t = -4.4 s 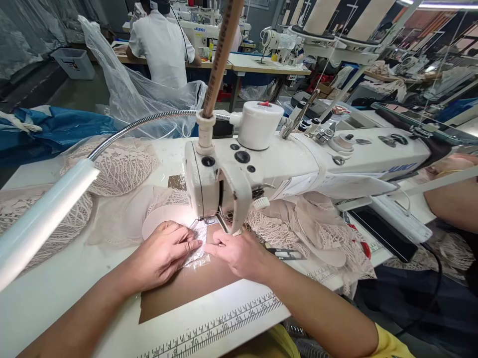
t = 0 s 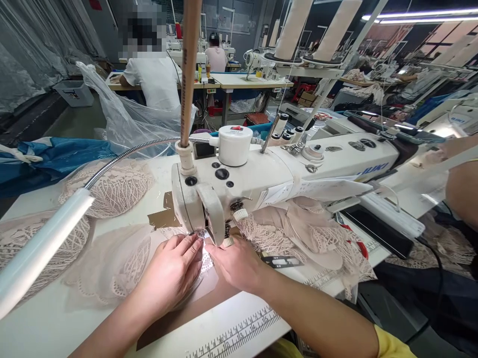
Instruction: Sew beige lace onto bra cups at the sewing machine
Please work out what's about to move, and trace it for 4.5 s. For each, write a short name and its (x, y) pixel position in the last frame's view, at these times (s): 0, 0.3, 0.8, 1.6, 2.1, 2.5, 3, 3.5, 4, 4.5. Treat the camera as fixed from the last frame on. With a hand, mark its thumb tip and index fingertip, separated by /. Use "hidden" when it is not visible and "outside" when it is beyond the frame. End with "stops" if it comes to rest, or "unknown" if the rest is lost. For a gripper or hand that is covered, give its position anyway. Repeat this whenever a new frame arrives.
beige bra cup with lace: (143, 257) (145, 258) (141, 254) (138, 243) (125, 250) (171, 293) (182, 306) (181, 331) (184, 337) (187, 338)
black thread snips: (280, 262) (280, 262) (280, 262) (280, 262) (272, 263) (267, 264) (244, 266) (210, 270) (211, 277) (214, 272)
left hand: (199, 258)/(205, 243) (201, 261)/(206, 247) (194, 257)/(201, 250) (183, 242)/(186, 245) (185, 250)/(180, 227) (196, 340)/(214, 333) (186, 266)/(183, 240) (192, 283)/(195, 276) (195, 284)/(202, 284) (191, 287)/(198, 288)
right hand: (218, 255)/(211, 253) (218, 258)/(216, 261) (220, 261)/(212, 259) (217, 256)/(203, 247) (251, 269)/(255, 281) (286, 267)/(263, 255) (295, 276)/(282, 272) (219, 273)/(204, 262) (204, 285)/(196, 276) (210, 279)/(201, 271)

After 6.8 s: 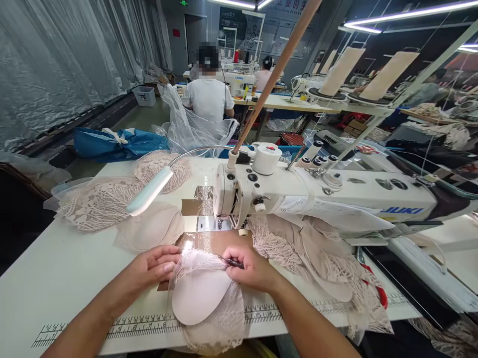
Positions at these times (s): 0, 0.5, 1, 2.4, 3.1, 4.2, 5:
beige bra cup with lace: (205, 292) (213, 295) (193, 292) (202, 302) (200, 302) (232, 303) (230, 304)
beige bra cup with lace: (150, 228) (150, 228) (150, 228) (150, 228) (150, 228) hidden (175, 283)
black thread snips: (231, 262) (231, 257) (231, 252) (223, 256) (223, 262) (230, 276) (216, 244)
left hand: (178, 261)/(182, 255) (211, 261)/(206, 274) (197, 253)/(190, 266) (213, 261)/(208, 273) (214, 266)/(207, 278) unknown
right hand: (230, 270)/(228, 272) (213, 271)/(214, 252) (224, 252)/(237, 265) (218, 259)/(215, 256) (215, 271)/(213, 264) (240, 278)/(240, 282) (207, 245)/(208, 250)

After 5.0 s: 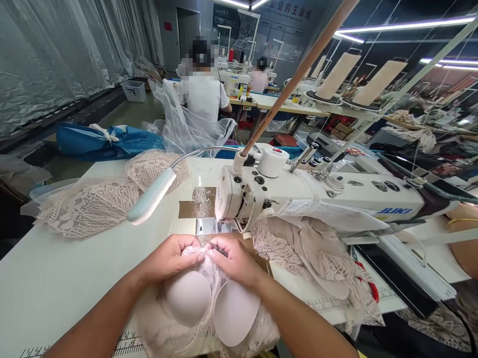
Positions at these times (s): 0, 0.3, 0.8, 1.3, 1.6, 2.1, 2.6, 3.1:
left hand: (205, 255)/(200, 260) (209, 256)/(207, 264) (209, 260)/(201, 272) (213, 262)/(204, 273) (197, 276)/(196, 274) (196, 254)/(191, 259) (204, 252)/(200, 262) (205, 256)/(195, 268)
right hand: (209, 250)/(209, 255) (217, 253)/(210, 246) (211, 257)/(208, 256) (207, 255)/(208, 255) (209, 257)/(208, 256) (204, 253)/(206, 257) (213, 245)/(206, 242) (207, 255)/(205, 255)

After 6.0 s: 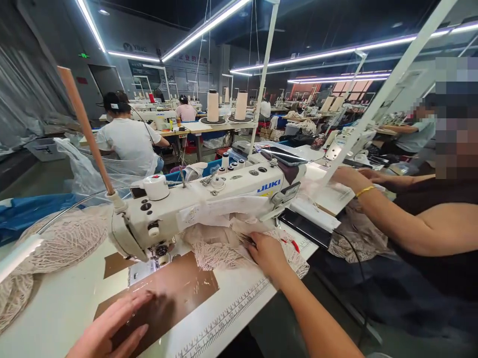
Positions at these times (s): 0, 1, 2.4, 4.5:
black thread snips: (248, 240) (194, 319) (211, 274) (211, 274)
bra cup with loose lace overlay: hidden outside (83, 339) outside
right hand: (250, 242)/(249, 243) (184, 331)/(177, 334) outside outside

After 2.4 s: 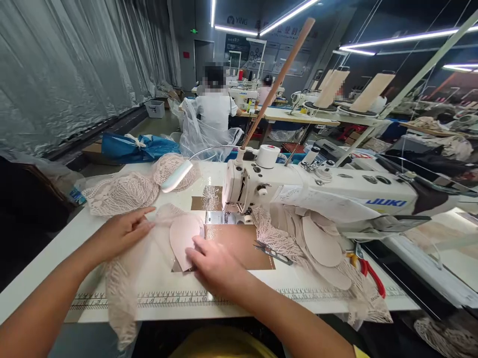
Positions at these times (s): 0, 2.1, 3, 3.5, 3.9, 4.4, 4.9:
beige lace and mesh panel: (125, 278) (124, 257) stops
bra cup with loose lace overlay: (185, 239) (209, 294) (216, 297) (217, 298) (215, 300) (208, 301) (218, 303)
left hand: (158, 227)/(160, 215) (199, 268)/(192, 294) (201, 282)/(197, 310) (200, 269)/(204, 279) (214, 283)/(216, 287) (200, 266)/(201, 273) (214, 292)/(207, 302)
right hand: (200, 266)/(192, 258) (244, 298)/(241, 288) (225, 311)/(222, 272) (223, 288)/(230, 291) (222, 291)/(227, 299) (229, 300)/(235, 307) (222, 285)/(226, 294)

